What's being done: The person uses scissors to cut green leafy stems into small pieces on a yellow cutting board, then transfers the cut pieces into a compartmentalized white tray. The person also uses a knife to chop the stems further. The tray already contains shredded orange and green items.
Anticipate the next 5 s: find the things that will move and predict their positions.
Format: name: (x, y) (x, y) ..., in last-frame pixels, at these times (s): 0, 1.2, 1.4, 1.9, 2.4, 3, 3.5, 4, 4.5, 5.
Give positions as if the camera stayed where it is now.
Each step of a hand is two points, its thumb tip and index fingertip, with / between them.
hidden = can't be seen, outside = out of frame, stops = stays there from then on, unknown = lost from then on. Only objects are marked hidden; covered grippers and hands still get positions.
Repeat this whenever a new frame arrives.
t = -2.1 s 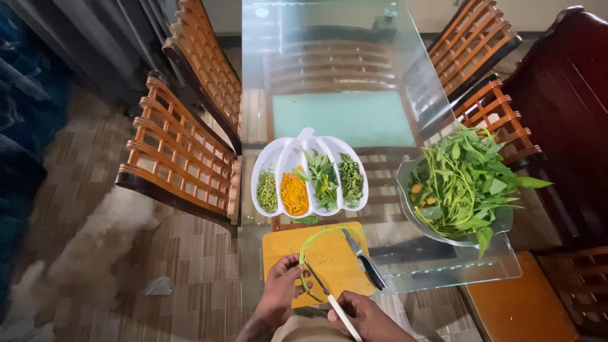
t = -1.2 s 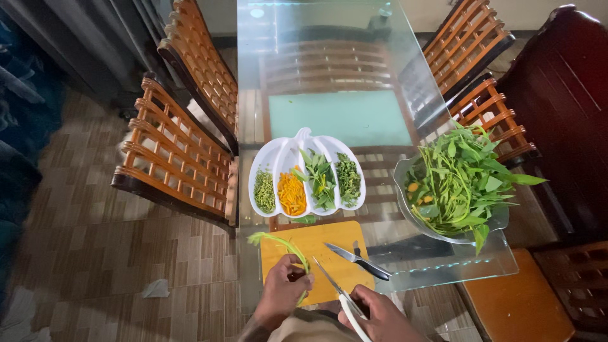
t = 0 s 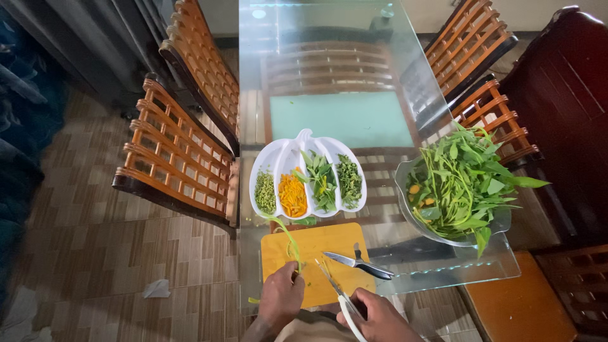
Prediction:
white-handled scissors: (342, 297) (334, 297) (337, 297) (328, 288) (326, 285) (326, 287) (325, 288) (325, 293) (332, 285) (330, 294)
left hand: (300, 277)/(297, 273) (296, 289)/(294, 291) (295, 286)/(293, 285) (290, 260)/(294, 273) (296, 264)/(306, 262) (295, 260)/(300, 244) (298, 264)/(305, 247) (298, 264)/(303, 259) (306, 268)/(302, 265) (312, 281)/(304, 277)
right hand: (338, 318)/(350, 312) (335, 313)/(351, 306) (334, 315)/(351, 307) (328, 304)/(339, 311) (323, 300)/(332, 305) (323, 302)/(332, 305) (320, 304)/(329, 306) (322, 308)/(336, 313) (327, 306)/(347, 288) (329, 306)/(334, 298)

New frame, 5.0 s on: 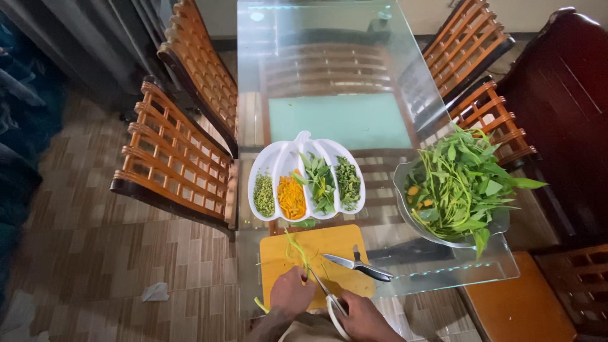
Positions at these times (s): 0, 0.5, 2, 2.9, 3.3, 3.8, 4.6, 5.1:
long green stem: (305, 265) (302, 268) (303, 274) (304, 278) (305, 277) (309, 281) (304, 282) (302, 274)
left hand: (311, 284)/(303, 280) (308, 280)/(299, 281) (299, 266)/(301, 267) (308, 272)/(301, 271) (308, 275)/(301, 273) (307, 266)/(313, 265) (310, 272)/(303, 277) (305, 283)/(300, 284)
right hand: (328, 309)/(333, 301) (330, 315)/(338, 312) (316, 299)/(319, 310) (320, 311)/(340, 303) (323, 311)/(341, 302) (326, 307)/(336, 300) (324, 308)/(344, 297) (325, 313)/(342, 309)

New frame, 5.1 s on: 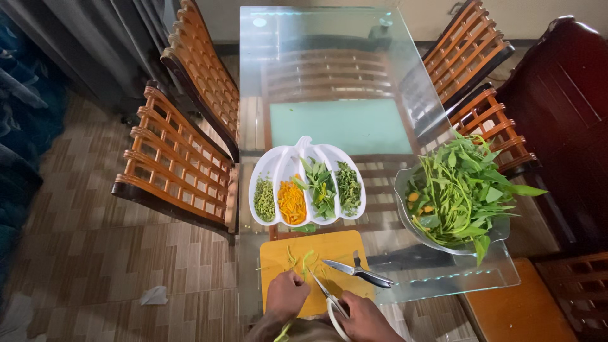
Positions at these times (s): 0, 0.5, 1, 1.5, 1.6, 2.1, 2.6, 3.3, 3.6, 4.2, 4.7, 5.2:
white-handled scissors: (331, 299) (328, 296) (327, 295) (326, 294) (327, 295) (325, 296) (336, 290) (314, 272) (327, 259) (327, 299) (323, 298) (328, 300)
long green stem: (303, 277) (296, 278) (301, 279) (302, 274) (304, 275) (302, 279) (283, 283) (296, 273) (311, 276) (291, 257) stops
left hand: (306, 287)/(301, 287) (301, 282)/(294, 284) (306, 284)/(297, 288) (305, 266)/(305, 271) (309, 270)/(306, 274) (308, 276)/(306, 279) (285, 258)/(294, 258) (277, 247)/(291, 248) (311, 283)/(313, 276) (291, 261)/(292, 253) (297, 267)/(296, 257) (294, 267)/(292, 259)
right hand: (326, 316)/(343, 313) (323, 317)/(337, 308) (322, 307)/(332, 316) (322, 305)/(330, 314) (322, 304)/(330, 312) (322, 303)/(322, 308) (332, 302)/(338, 305) (305, 299)/(313, 288) (319, 283)/(324, 274) (322, 319)/(335, 316) (318, 313)/(329, 315) (325, 317)/(332, 320)

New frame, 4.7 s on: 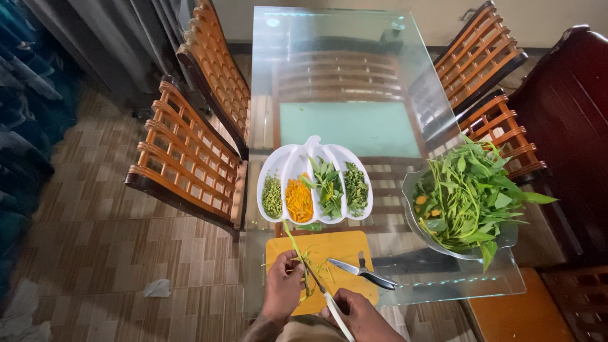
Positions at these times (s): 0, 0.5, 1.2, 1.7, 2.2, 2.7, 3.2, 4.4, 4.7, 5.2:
white-handled scissors: (327, 296) (331, 300) (331, 301) (368, 279) (383, 247) (395, 252) stops
black-handled knife: (362, 273) (362, 273) (362, 273) (362, 273) (362, 273) (365, 244) (378, 250) stops
long green stem: (298, 256) (295, 255) (281, 248) (288, 248) (315, 287) (322, 287) (317, 293) (324, 291) stops
bunch of thin green stem snippets: (320, 270) (320, 270) (320, 270) (320, 270) (320, 270) (320, 270) (320, 270) (306, 251) (319, 222) (329, 197)
left hand: (301, 265)/(301, 256) (298, 266)/(296, 258) (280, 250)/(279, 246) (291, 267)/(289, 258) (294, 316)/(301, 303) (300, 309)/(302, 306) (312, 313)/(305, 299) (291, 262)/(287, 252) (297, 260)/(295, 252) (302, 269)/(305, 265)
right hand: (321, 312)/(332, 315) (328, 316)/(334, 319) (326, 318)/(340, 316) (372, 284)/(377, 280) (384, 258)/(392, 245) (371, 265)/(375, 256) (336, 276)/(340, 251) (318, 255)/(310, 253) (329, 215)/(329, 213) (317, 240)/(316, 228)

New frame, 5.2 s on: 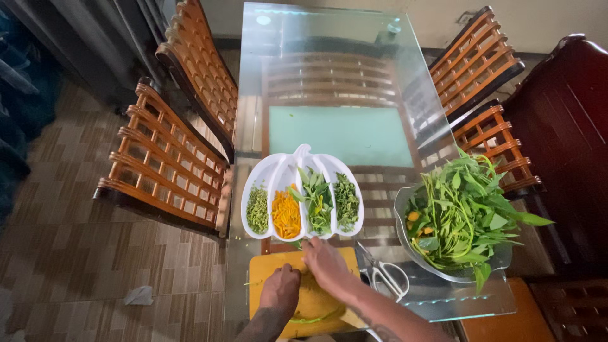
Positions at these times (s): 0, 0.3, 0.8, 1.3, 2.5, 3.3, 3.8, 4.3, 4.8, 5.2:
black-handled knife: (364, 273) (364, 273) (364, 273) (364, 273) (364, 273) (367, 285) (343, 304) (302, 304) (293, 295) (308, 307)
long green stem: (316, 319) (316, 319) (316, 319) (316, 319) (316, 319) (272, 318) (273, 310) (276, 318) (278, 317) (273, 317)
left hand: (289, 287)/(292, 282) (299, 285)/(297, 279) (294, 226)/(291, 230) (309, 202)/(308, 204) (314, 247)/(308, 248) (276, 275)/(278, 266) (281, 287)/(286, 284) (283, 284)/(284, 284) (283, 282)/(285, 285) (285, 272)/(289, 267)
right hand: (305, 258)/(304, 245) (315, 250)/(312, 244) (303, 243)/(307, 247) (325, 215)/(328, 218) (340, 225)/(339, 222) (367, 289)/(376, 283) (344, 310)/(352, 295) (308, 315)/(315, 310) (305, 311)/(305, 292) (320, 325)/(322, 306)

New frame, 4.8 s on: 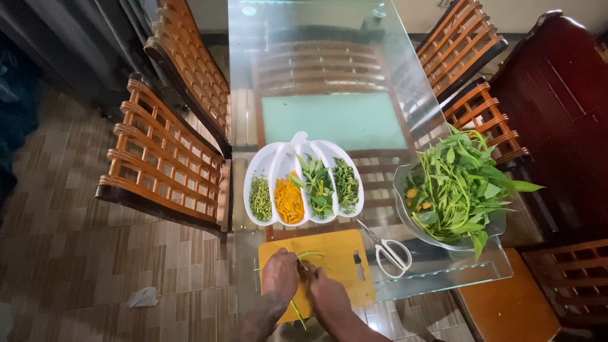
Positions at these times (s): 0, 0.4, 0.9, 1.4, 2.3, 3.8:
black-handled knife: (306, 269) (321, 277) (313, 273) (306, 279) (317, 274) (327, 281)
long green stem: (291, 294) (285, 294) (290, 288) (286, 283) (299, 255) (298, 256)
left hand: (292, 263)/(294, 266) (294, 253)/(297, 248) (292, 276)/(290, 250) (285, 270)/(285, 276) (293, 269)/(291, 249) (282, 266)/(278, 264)
right hand: (315, 289)/(313, 271) (330, 300)/(331, 283) (320, 292)/(322, 279) (316, 298)/(317, 285) (325, 294)/(325, 277) (338, 298)/(335, 281)

